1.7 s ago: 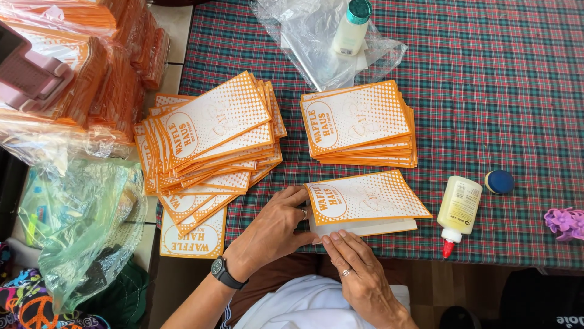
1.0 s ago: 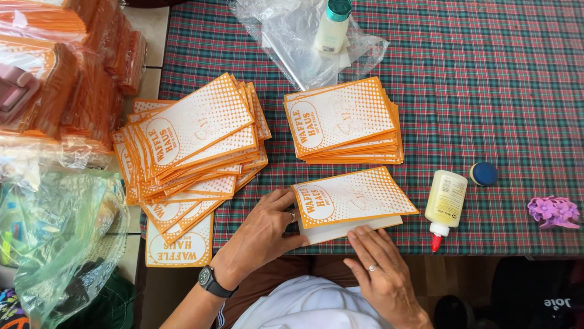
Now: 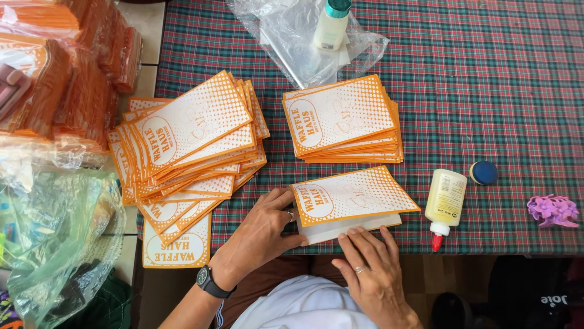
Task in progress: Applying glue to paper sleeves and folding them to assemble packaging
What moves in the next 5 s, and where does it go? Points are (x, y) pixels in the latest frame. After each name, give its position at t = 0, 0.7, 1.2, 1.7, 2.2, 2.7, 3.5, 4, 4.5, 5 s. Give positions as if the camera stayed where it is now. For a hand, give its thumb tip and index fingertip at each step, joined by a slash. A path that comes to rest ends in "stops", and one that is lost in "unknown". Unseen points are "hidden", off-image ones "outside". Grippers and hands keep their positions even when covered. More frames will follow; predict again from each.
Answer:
glue bottle with red nozzle: (445, 201) (445, 201) (445, 201) (445, 201) (445, 201) (445, 201) (445, 201) (445, 201) (451, 194) (421, 196)
orange and white paper sleeve: (352, 200) (351, 201) (351, 201) (352, 201) (352, 201) (351, 202) (352, 202) (335, 178) (327, 182) (326, 184)
left hand: (307, 243)/(302, 221) (315, 242)/(308, 215) (314, 243)/(310, 214) (313, 243)/(312, 211) (315, 243)/(311, 211) (314, 242)/(312, 211) (318, 239)/(296, 221) (353, 217)/(359, 197) (356, 216)/(351, 178) (360, 239)/(355, 170)
right hand: (335, 259)/(340, 238) (325, 277)/(334, 240) (383, 245)/(393, 222) (374, 253)/(376, 229) (385, 249)/(394, 225) (344, 258)/(346, 234) (377, 255)/(397, 226) (370, 253)/(380, 236) (451, 208)/(460, 187) (418, 203)/(433, 191)

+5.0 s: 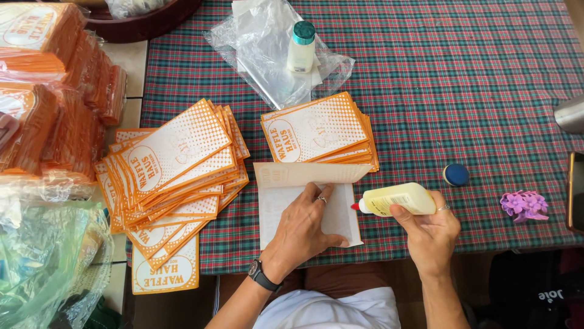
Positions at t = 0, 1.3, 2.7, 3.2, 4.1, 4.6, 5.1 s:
glue bottle with red nozzle: (397, 200) (390, 181) (305, 239) (426, 200) (420, 198) stops
orange and white paper sleeve: (308, 196) (305, 186) (307, 179) (310, 186) (311, 211) stops
left hand: (344, 247)/(333, 181) (338, 259)/(329, 185) (321, 196)/(333, 192) (318, 165)/(312, 139) (300, 247)/(305, 236) (281, 245)/(289, 231) (277, 238)/(286, 226)
right hand: (395, 207)/(408, 195) (389, 184)/(400, 176) (302, 246)/(309, 231) (435, 192)/(450, 183) (383, 224)/(382, 218) (348, 242)/(343, 232) (349, 239)/(344, 228)

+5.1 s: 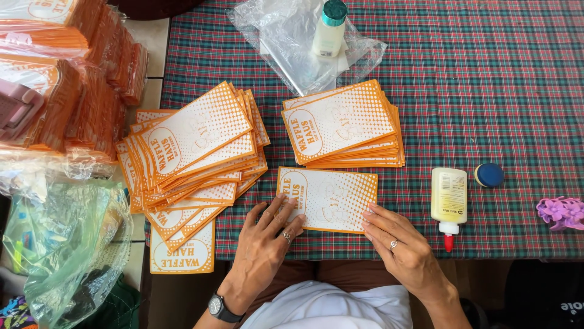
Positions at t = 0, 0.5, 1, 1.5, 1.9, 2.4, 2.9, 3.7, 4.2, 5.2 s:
orange and white paper sleeve: (328, 200) (328, 199) (351, 226) (343, 248) (329, 249) (320, 207) (323, 209) (315, 207) (326, 212) (338, 118)
orange and white paper sleeve: (195, 129) (195, 129) (195, 129) (195, 129) (195, 129) (195, 129) (195, 129) (195, 129) (195, 129) (331, 208)
left hand: (292, 228)/(301, 217) (300, 224)/(298, 215) (290, 227)/(297, 213) (289, 231)/(285, 228) (276, 230)/(271, 232) (267, 228)/(268, 225) (341, 267)/(350, 246) (345, 216)/(344, 185) (267, 197)/(271, 168) (227, 159)/(197, 122)
right hand: (367, 235)/(363, 223) (364, 236)/(362, 224) (405, 228)/(404, 215) (408, 237)/(413, 221) (389, 247)/(394, 231) (373, 242)/(370, 238) (377, 246)/(363, 236) (360, 233)/(359, 199) (353, 231)/(359, 201) (343, 244)/(343, 217)

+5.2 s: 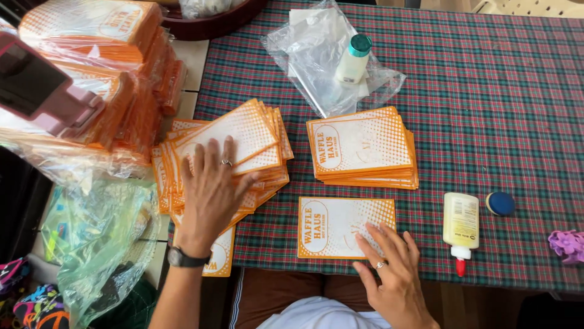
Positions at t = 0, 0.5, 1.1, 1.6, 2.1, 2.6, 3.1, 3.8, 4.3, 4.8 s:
orange and white paper sleeve: (347, 228) (350, 230) (355, 221) stops
left hand: (253, 174)/(230, 138) (331, 228)/(329, 220) (348, 267)/(338, 254) (313, 229)/(306, 240) (320, 245)/(320, 234) (316, 253)/(315, 234) (315, 253)/(322, 232) (315, 249)/(309, 237) (319, 256)/(301, 240) (318, 254)/(302, 239)
right hand: (358, 264)/(359, 238) (429, 254)/(416, 247) (402, 250)/(398, 256) (331, 278)/(324, 255) (327, 271)/(319, 251) (326, 275)/(324, 250) (376, 271)/(385, 247) (308, 290)/(313, 255) (378, 278)/(392, 248) (378, 273)/(384, 247)

